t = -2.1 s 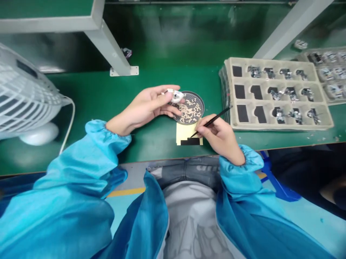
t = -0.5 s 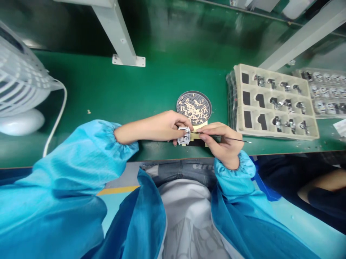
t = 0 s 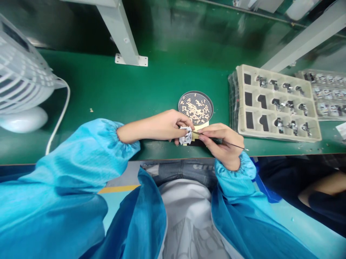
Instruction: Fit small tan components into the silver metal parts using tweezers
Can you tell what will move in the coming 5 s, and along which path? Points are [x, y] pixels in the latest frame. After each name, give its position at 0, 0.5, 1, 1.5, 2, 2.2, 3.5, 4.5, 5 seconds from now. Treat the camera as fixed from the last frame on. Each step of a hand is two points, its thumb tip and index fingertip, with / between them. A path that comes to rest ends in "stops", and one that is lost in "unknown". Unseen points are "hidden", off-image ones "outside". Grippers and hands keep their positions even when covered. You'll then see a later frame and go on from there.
black tweezers: [219, 140] [219, 141] [217, 139] [219, 140] [227, 138] [225, 136] [276, 71] [216, 115] [221, 112]
silver-white housing: [185, 135] [186, 135] [185, 135] [186, 136] [186, 136] [186, 136] [193, 132] [191, 109] [192, 111]
small black and silver module: [262, 81] [262, 81] [262, 81] [262, 81] [262, 81] [262, 81] [263, 79] [196, 117] [196, 117]
left hand: [191, 136]/[194, 136] [190, 136]/[194, 134] [188, 136]/[194, 135] [188, 136]/[197, 134] [185, 138]/[197, 133] [185, 139]/[196, 133] [201, 134]/[193, 128] [194, 100]/[195, 104] [193, 117]/[196, 104]
right hand: [199, 139]/[202, 136] [199, 138]/[203, 138] [199, 138]/[200, 137] [200, 139]/[202, 138] [205, 138]/[208, 135] [204, 138]/[206, 132] [266, 82]/[267, 77] [198, 123]/[198, 122] [204, 117]/[204, 121]

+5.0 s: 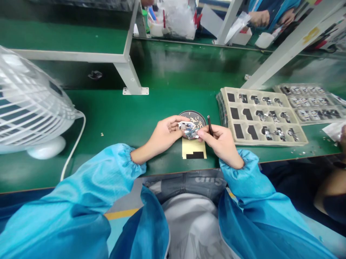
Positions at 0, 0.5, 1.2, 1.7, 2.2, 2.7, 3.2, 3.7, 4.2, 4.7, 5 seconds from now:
black tweezers: [210, 128] [209, 126] [211, 125] [210, 124] [203, 135] [205, 138] [206, 130] [210, 127] [207, 128] stops
silver-white housing: [187, 128] [192, 126] [193, 128] [193, 130] [189, 131] [189, 133] [190, 134] [194, 132] [191, 136] stops
left hand: [188, 133]/[190, 122] [192, 139]/[194, 118] [194, 134]/[195, 119] [196, 134]/[196, 122] [193, 140]/[196, 124] [195, 140]/[198, 125] [196, 138]/[199, 127] [196, 138]/[198, 125] [195, 138]/[198, 129] [196, 137]/[198, 130] [194, 134]/[197, 130]
right hand: [197, 133]/[198, 136] [197, 128]/[198, 138] [196, 127]/[201, 137] [195, 131]/[201, 124] [195, 137]/[189, 130] [201, 139]/[192, 133] [193, 137]/[199, 128] [195, 135]/[197, 129] [192, 138]/[196, 133] [191, 140]/[196, 135] [191, 137]/[195, 133]

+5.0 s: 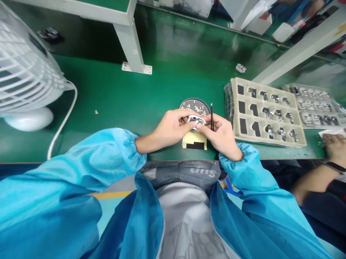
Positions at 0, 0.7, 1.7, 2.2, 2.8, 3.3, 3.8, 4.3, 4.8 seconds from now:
black tweezers: [212, 119] [216, 120] [209, 128] [210, 125] [226, 127] [231, 134] [230, 128] [216, 130] [221, 130]
silver-white housing: [197, 121] [195, 121] [192, 123] [191, 124] [169, 84] [159, 64] stops
silver-white housing: [241, 68] [241, 68] [241, 68] [241, 68] [241, 68] [241, 68] [293, 59] [192, 112] [192, 126]
small black and silver module: [197, 122] [197, 123] hidden hidden [172, 84] [170, 78] [166, 70] [161, 56] [161, 56]
left hand: [198, 123]/[201, 119] [198, 123]/[200, 118] [194, 125]/[202, 119] [195, 126]/[201, 121] [172, 82]/[173, 76] [219, 77]/[221, 63] [229, 74]/[225, 68] [193, 128]/[189, 106] [198, 135]/[194, 123]
right hand: [194, 125]/[198, 122] [202, 122]/[206, 121] [198, 126]/[197, 124] [196, 128]/[199, 126] [220, 126]/[211, 125] [226, 135]/[214, 139] [219, 130]/[216, 126] [206, 133]/[207, 132] [211, 133]/[211, 132]

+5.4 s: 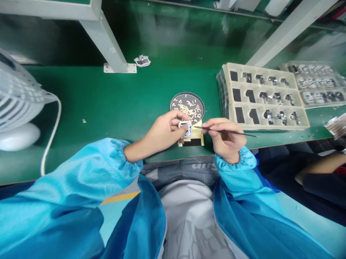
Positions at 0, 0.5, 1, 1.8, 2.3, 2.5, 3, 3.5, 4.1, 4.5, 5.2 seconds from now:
black tweezers: [224, 131] [222, 131] [224, 130] [228, 123] [277, 90] [275, 89] [205, 118] [214, 111] [209, 115] [209, 113] [206, 112]
silver-white housing: [185, 129] [186, 128] [187, 128] [185, 119] [185, 118] [186, 119] [186, 141] [184, 126] [188, 115] stops
small black and silver module: [264, 97] [264, 97] [264, 97] [264, 97] [266, 97] [268, 95] [193, 123] [195, 114] [189, 119] stops
left hand: [190, 131]/[188, 121] [190, 131]/[188, 122] [191, 129]/[190, 121] [188, 113]/[188, 112] [192, 117]/[184, 114] [194, 117]/[185, 114] [197, 131]/[190, 132] [190, 115]/[189, 119] [187, 115]/[189, 108] [192, 126]/[192, 109] [191, 125]/[191, 110]
right hand: [209, 132]/[211, 130] [206, 132]/[207, 129] [209, 131]/[209, 128] [222, 127]/[219, 128] [263, 97]/[265, 95] [263, 100]/[265, 98] [190, 124]/[189, 118] [197, 118]/[200, 117] [194, 121]/[195, 128] [195, 119]/[196, 128] [192, 124]/[198, 114]

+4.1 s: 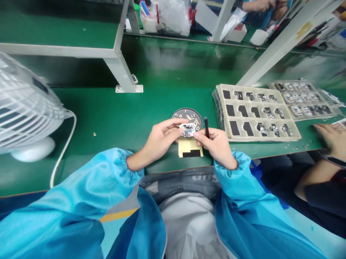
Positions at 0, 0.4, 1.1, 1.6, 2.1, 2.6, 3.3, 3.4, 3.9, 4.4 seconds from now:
black tweezers: [207, 128] [207, 126] [204, 126] [203, 127] [202, 129] [203, 130] [203, 130] [203, 130] [204, 132] [200, 131]
left hand: [187, 129]/[189, 122] [191, 138]/[191, 123] [191, 137]/[190, 124] [192, 139]/[192, 126] [192, 142]/[193, 129] [191, 138]/[190, 129] [191, 138]/[190, 133] [192, 138]/[190, 133] [186, 136]/[191, 133] [185, 134]/[188, 131]
right hand: [193, 133]/[194, 140] [194, 132]/[196, 140] [192, 136]/[197, 128] [191, 140]/[196, 130] [190, 139]/[196, 132] [188, 139]/[194, 134] [186, 139]/[194, 135] [186, 139]/[194, 136] [193, 135]/[193, 133] [191, 134]/[192, 133]

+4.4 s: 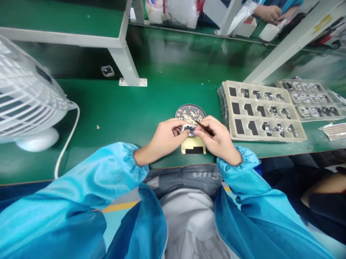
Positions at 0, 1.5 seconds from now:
black tweezers: [204, 128] [204, 137]
silver-white housing: [188, 129] [159, 75]
small black and silver module: [190, 131] [158, 74]
left hand: [189, 131]/[191, 128] [177, 90]/[179, 91]

